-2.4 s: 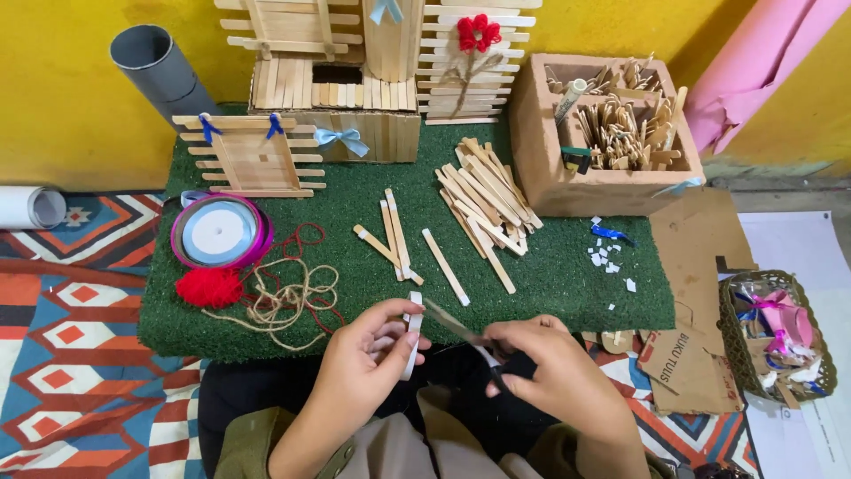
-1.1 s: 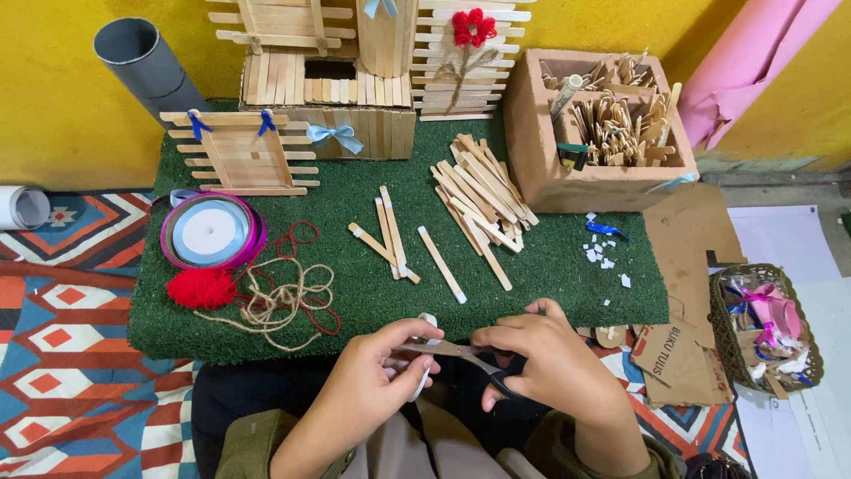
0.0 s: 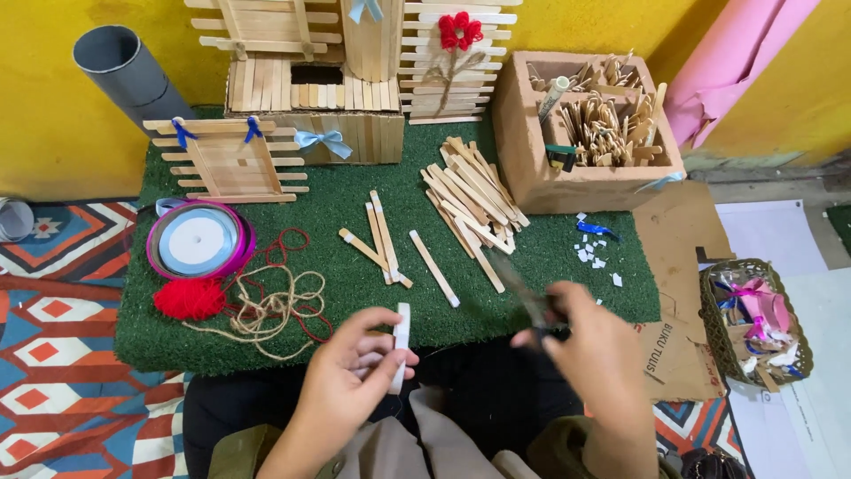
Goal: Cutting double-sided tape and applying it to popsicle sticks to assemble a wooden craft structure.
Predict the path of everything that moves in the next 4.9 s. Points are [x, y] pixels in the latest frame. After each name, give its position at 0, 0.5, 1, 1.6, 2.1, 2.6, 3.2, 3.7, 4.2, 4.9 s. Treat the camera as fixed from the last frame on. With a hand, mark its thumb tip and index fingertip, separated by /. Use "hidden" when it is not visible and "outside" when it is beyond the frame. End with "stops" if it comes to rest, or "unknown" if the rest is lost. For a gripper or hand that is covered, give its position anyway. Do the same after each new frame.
black-handled scissors: [529, 303] [547, 276] [540, 278] stops
white double-sided tape roll: [399, 349] [421, 365] [428, 369] [444, 381] [458, 406] [448, 369] [384, 299] [387, 300] [395, 310] [396, 308]
wooden popsicle stick: [485, 263] [485, 263] [485, 263] [485, 263] [485, 263] [485, 263] [446, 273] [415, 346] [428, 344] [431, 346]
small piece of white tape: hidden hidden hidden hidden hidden hidden [488, 302] [451, 325] [432, 323] [433, 324]
left hand: [401, 364]/[398, 321] [419, 374]/[424, 330] [427, 376]/[433, 333] [444, 390]/[449, 329] [460, 415]/[452, 325] [442, 386]/[381, 295] [417, 328]/[413, 289] [420, 339]/[424, 346] [431, 353]/[433, 349] [432, 354]/[434, 350]
right hand: [551, 339]/[556, 292] [542, 324]/[547, 286] [515, 326]/[504, 300] [454, 340]/[460, 333] [460, 335]/[465, 323] [480, 327]/[483, 319] [471, 322]/[491, 302] [457, 328]/[461, 329] [440, 328]/[442, 328] [435, 328]/[442, 326]

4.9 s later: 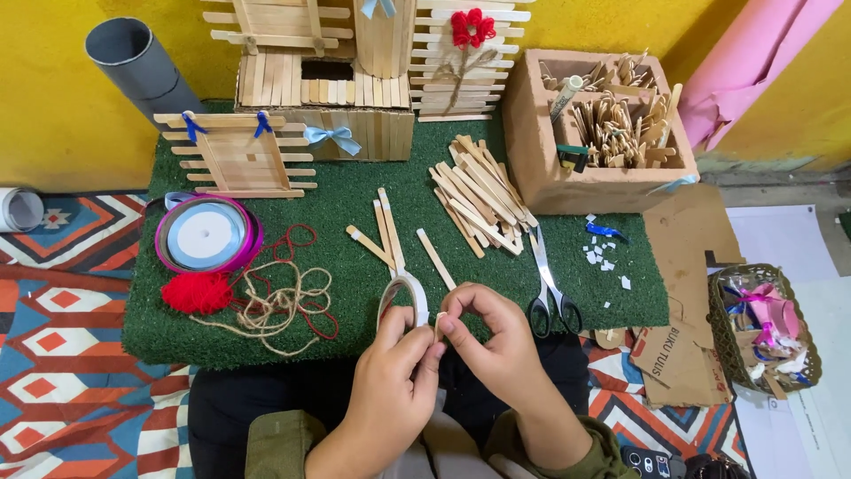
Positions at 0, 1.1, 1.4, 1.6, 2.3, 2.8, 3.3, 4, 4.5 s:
black-handled scissors: [547, 277] [547, 277] [547, 277] [547, 277] [547, 277] [544, 283] [599, 289] [438, 345] [448, 355]
white double-sided tape roll: [403, 305] [427, 334] [430, 337] [405, 322] [349, 274] [350, 272] [354, 286] [397, 352] [405, 362]
wooden popsicle stick: [437, 343] [431, 412] [432, 415] [423, 380] [462, 256] stops
small piece of white tape: [440, 321] [449, 352] [450, 314] [451, 292] [453, 227] stops
left hand: [438, 352]/[440, 347] [444, 386]/[437, 411] [444, 387]/[442, 407] [421, 352]/[427, 369] [363, 290]/[352, 239] [367, 308]/[353, 262] [363, 317]/[362, 272] [389, 377]/[405, 330] [401, 381]/[416, 340]
right hand: [442, 325]/[448, 323] [452, 350]/[431, 335] [447, 362]/[448, 362] [450, 369]/[444, 318] [473, 289]/[475, 285] [543, 331]/[560, 294] [601, 341]/[616, 300] [475, 386]/[456, 341] [479, 396]/[461, 347]

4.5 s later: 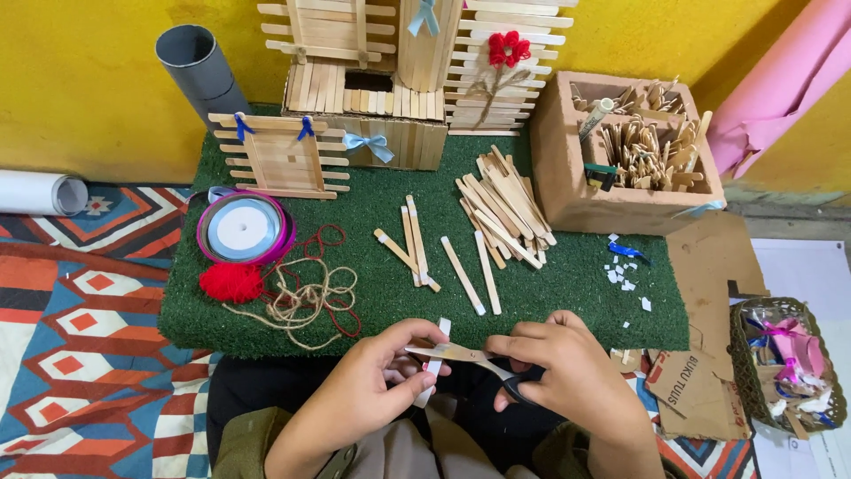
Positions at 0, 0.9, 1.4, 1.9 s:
black-handled scissors: [479, 358] [600, 297] [594, 274] [594, 274]
white double-sided tape roll: [432, 363] [419, 338] [445, 343] [451, 323]
left hand: [427, 382]/[444, 343] [413, 359]/[413, 314] [436, 363]/[443, 316] [450, 363]/[441, 282]
right hand: [501, 404]/[485, 355] [566, 328]/[603, 325] [542, 315]/[535, 298] [489, 328]/[490, 322]

